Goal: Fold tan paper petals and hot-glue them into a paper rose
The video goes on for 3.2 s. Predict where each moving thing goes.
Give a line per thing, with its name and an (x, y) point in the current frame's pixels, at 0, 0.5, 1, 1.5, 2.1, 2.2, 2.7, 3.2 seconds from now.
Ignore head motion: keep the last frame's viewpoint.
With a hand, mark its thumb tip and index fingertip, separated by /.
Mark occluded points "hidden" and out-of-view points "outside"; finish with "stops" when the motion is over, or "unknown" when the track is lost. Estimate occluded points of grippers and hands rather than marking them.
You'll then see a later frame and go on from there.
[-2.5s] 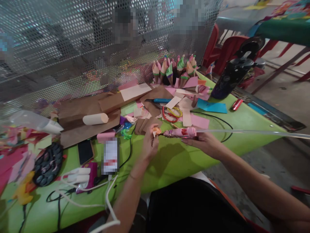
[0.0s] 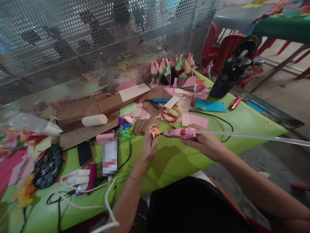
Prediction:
pink hot glue gun: (183, 133) (200, 127) (203, 133) (199, 134) (199, 134) (199, 134) (199, 134) hidden
right hand: (180, 138)/(186, 141) (198, 132)/(200, 137) (207, 129)/(211, 131) (200, 128)/(201, 130) (201, 133)/(201, 134) (201, 133)/(201, 134) (198, 132)/(196, 134) (182, 135)/(179, 136)

